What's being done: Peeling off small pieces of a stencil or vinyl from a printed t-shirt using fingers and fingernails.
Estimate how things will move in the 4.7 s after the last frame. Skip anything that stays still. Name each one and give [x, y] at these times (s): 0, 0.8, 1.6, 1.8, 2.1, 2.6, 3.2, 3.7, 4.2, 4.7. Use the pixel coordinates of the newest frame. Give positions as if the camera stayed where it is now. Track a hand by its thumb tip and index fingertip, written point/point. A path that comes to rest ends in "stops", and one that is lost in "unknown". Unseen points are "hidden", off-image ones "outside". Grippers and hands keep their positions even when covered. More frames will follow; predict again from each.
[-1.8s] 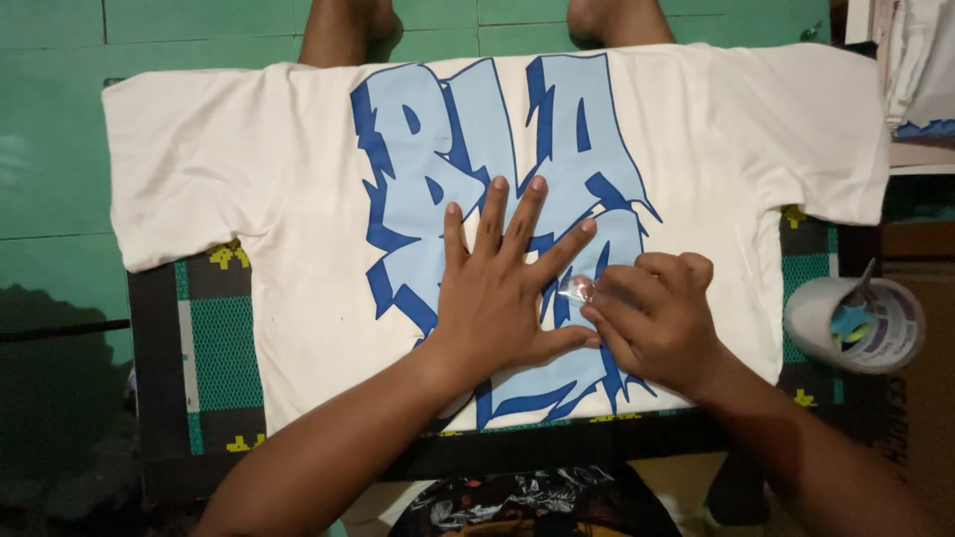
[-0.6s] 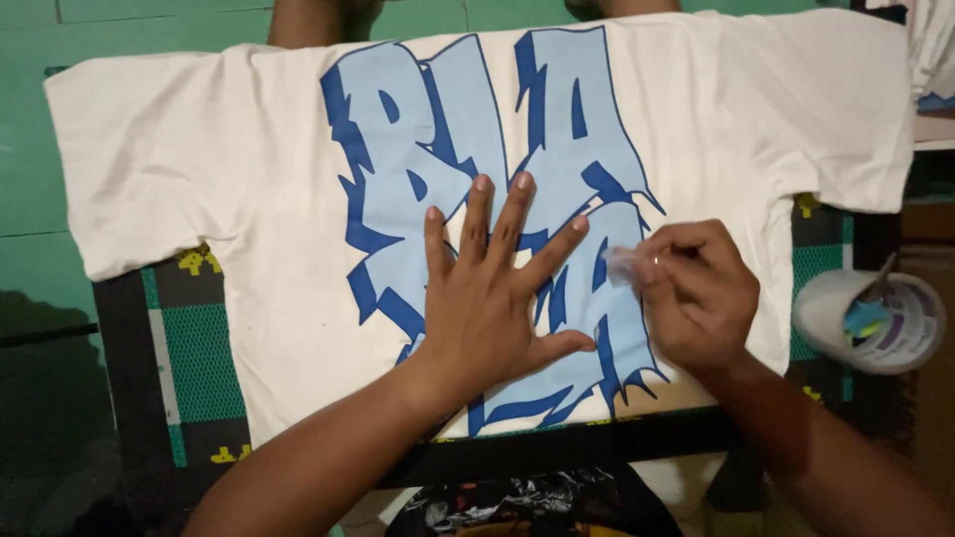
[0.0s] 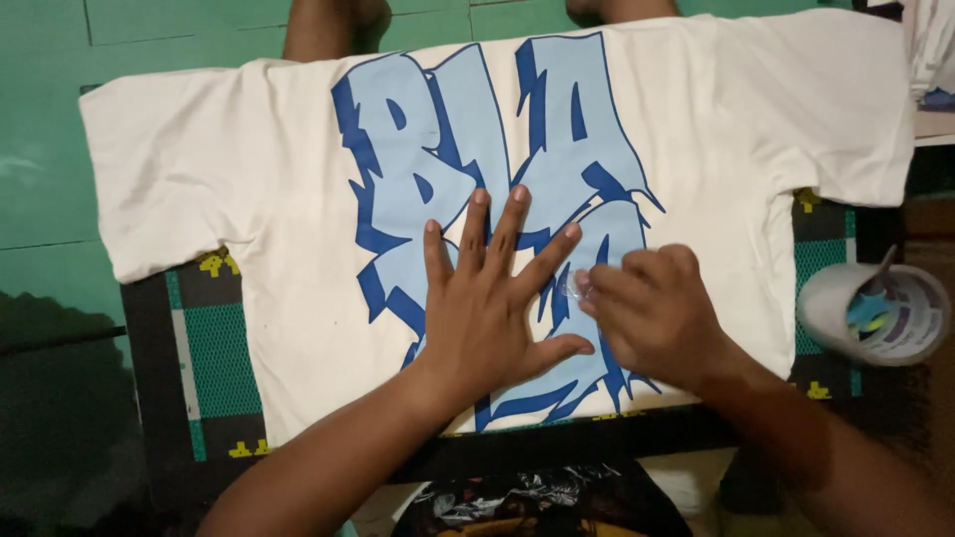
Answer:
small piece of clear tape: [579, 286] [580, 293] [582, 298] [582, 309] [581, 313] [577, 284] [591, 288] [582, 284] stops
left hand: [597, 343]/[571, 226] [593, 371]/[581, 234] [580, 318]/[562, 304] [567, 300]/[555, 306] [566, 297]/[552, 309] [558, 290]/[549, 288] [574, 297]/[563, 292] stops
right hand: [592, 300]/[579, 288] [589, 295]/[587, 300] [587, 313]/[590, 296] [581, 320]/[582, 296] [583, 331]/[582, 296] [610, 347]/[589, 270] [624, 297]/[603, 272] [631, 305]/[602, 271] [624, 297]/[601, 271] [616, 294]/[590, 274]

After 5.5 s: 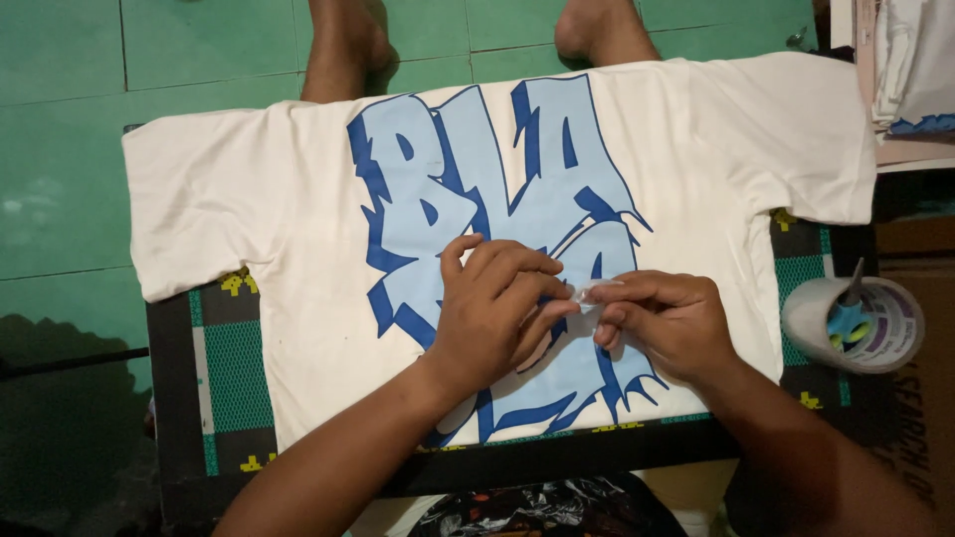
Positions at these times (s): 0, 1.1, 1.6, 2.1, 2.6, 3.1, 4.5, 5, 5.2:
left hand: [577, 301]/[564, 293] [580, 304]/[579, 289] [578, 308]/[583, 288] [572, 308]/[578, 285] [566, 309]/[589, 281] [580, 327]/[591, 287] [599, 342]/[578, 239] [593, 350]/[574, 237] [610, 350]/[606, 236]
right hand: [610, 316]/[592, 296] [607, 317]/[590, 304] [609, 315]/[587, 301] [632, 314]/[586, 293] [638, 309]/[587, 299] [625, 309]/[591, 310] [614, 320]/[595, 295] [601, 321]/[596, 308] [595, 324]/[589, 308]

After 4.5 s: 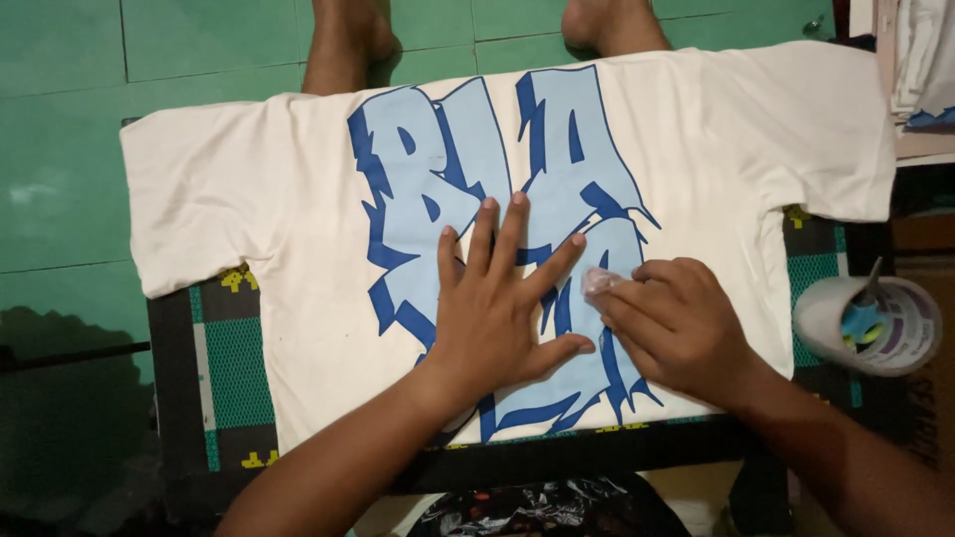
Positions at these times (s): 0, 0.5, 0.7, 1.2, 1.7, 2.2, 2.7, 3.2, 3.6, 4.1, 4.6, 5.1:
small piece of clear tape: [598, 283] [592, 291] [590, 292] [600, 281] [624, 271] [593, 297] [611, 278] [594, 303] [586, 309] [597, 290] [600, 313] [596, 319]
left hand: [598, 339]/[578, 234] [593, 347]/[574, 232] [610, 347]/[607, 231] [606, 373]/[604, 231] [608, 379]/[604, 230] [605, 371]/[592, 239] [604, 380]/[591, 238] [607, 372]/[591, 239] [607, 372]/[595, 242] [605, 378]/[595, 244] [609, 371]/[597, 245] [608, 373]/[609, 245]
right hand: [614, 317]/[594, 291] [601, 317]/[596, 304] [594, 321]/[589, 304] [608, 306]/[594, 294] [637, 287]/[628, 282] [601, 314]/[590, 301] [621, 294]/[609, 280] [595, 333]/[590, 305] [591, 330]/[597, 326] [610, 293]/[598, 296] [606, 333]/[598, 322] [605, 343]/[602, 334]

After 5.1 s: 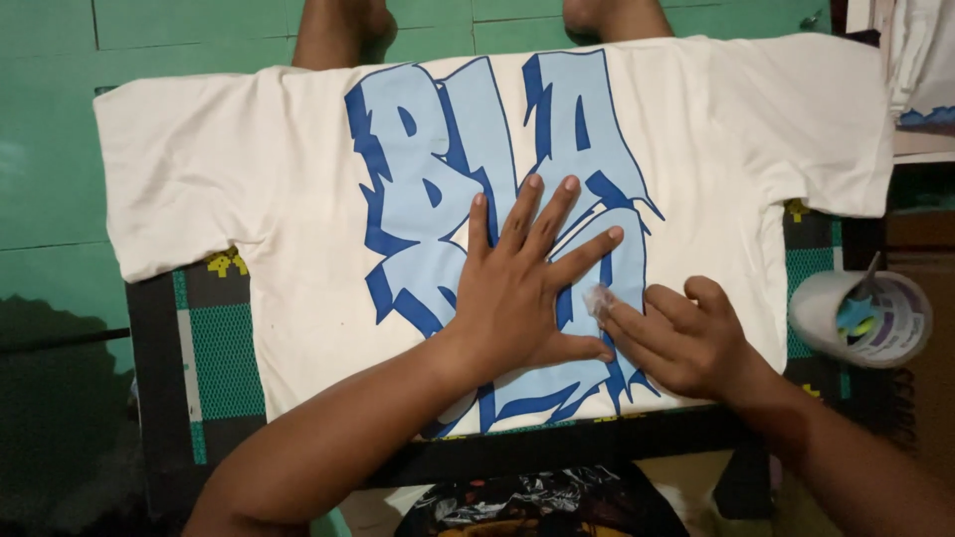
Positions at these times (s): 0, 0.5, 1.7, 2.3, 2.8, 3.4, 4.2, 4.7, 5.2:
small piece of clear tape: [598, 301] [628, 325] [596, 305] [593, 290] [568, 303] [564, 261] [543, 281] [562, 254] [537, 283]
left hand: [610, 355]/[617, 227] [613, 362]/[615, 225] [588, 363]/[591, 226] [584, 348]/[574, 232] [575, 358]/[557, 224] [572, 354]/[546, 218] [564, 351]/[537, 216] [562, 359]/[535, 217] [566, 351]/[535, 218]
right hand: [606, 325]/[604, 317] [633, 317]/[624, 322] [610, 316]/[600, 305] [601, 302]/[591, 290] [577, 313]/[572, 312] [576, 278]/[562, 261] [549, 293]/[542, 289] [575, 257]/[568, 263] [547, 301]/[541, 290]

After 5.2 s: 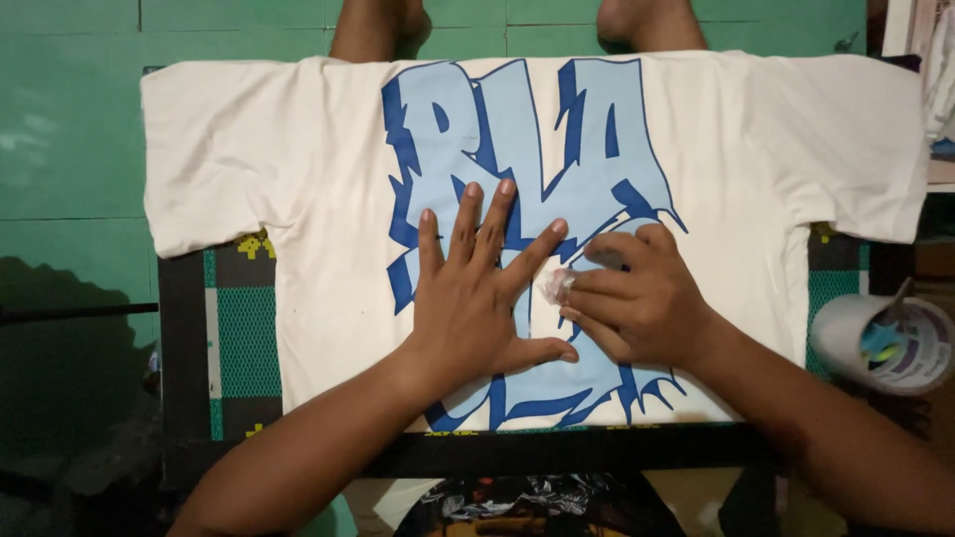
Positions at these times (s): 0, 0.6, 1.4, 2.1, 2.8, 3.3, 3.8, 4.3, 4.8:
small piece of clear tape: [557, 285] [590, 259] [546, 256] [574, 288] [559, 282] [566, 277] [589, 262] [559, 277] [557, 281]
left hand: [581, 355]/[560, 221] [576, 342]/[537, 219] [517, 251]/[525, 247] [556, 301]/[561, 293] [571, 343]/[561, 228] [571, 333]/[571, 228] [568, 363]/[570, 227] [576, 351]/[565, 220] [573, 354]/[565, 220]
right hand: [565, 304]/[560, 293] [614, 285]/[596, 268] [642, 256]/[614, 229] [600, 306]/[591, 294] [570, 297]/[567, 294] [571, 306]/[563, 294] [609, 261]/[602, 262] [576, 310]/[554, 293] [570, 297]/[559, 298]

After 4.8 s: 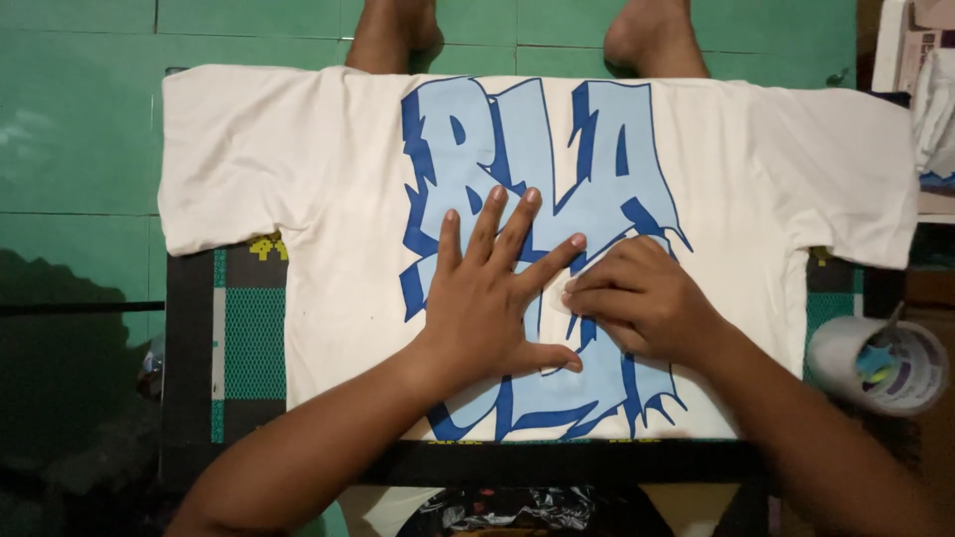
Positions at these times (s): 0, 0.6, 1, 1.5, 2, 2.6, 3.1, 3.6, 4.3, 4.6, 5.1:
small piece of clear tape: [569, 292] [579, 276] [571, 278] [566, 284] [586, 271] [575, 275] [565, 281] [583, 268] [615, 256] [582, 307] [557, 335]
left hand: [582, 365]/[579, 233] [580, 370]/[577, 232] [583, 368]/[579, 234] [587, 350]/[582, 226] [594, 351]/[582, 226] [592, 349]/[576, 225] [592, 351]/[578, 224] [591, 359]/[576, 225] [592, 373]/[570, 234] [568, 380]/[568, 253] [575, 384]/[566, 255]
right hand: [581, 309]/[571, 309] [597, 281]/[591, 276] [591, 292]/[586, 283] [581, 309]/[568, 291] [603, 285]/[599, 283] [590, 280]/[583, 276] [578, 308]/[568, 284] [604, 282]/[598, 275] [634, 268]/[628, 251] [599, 325]/[590, 321] [560, 354]/[550, 339]

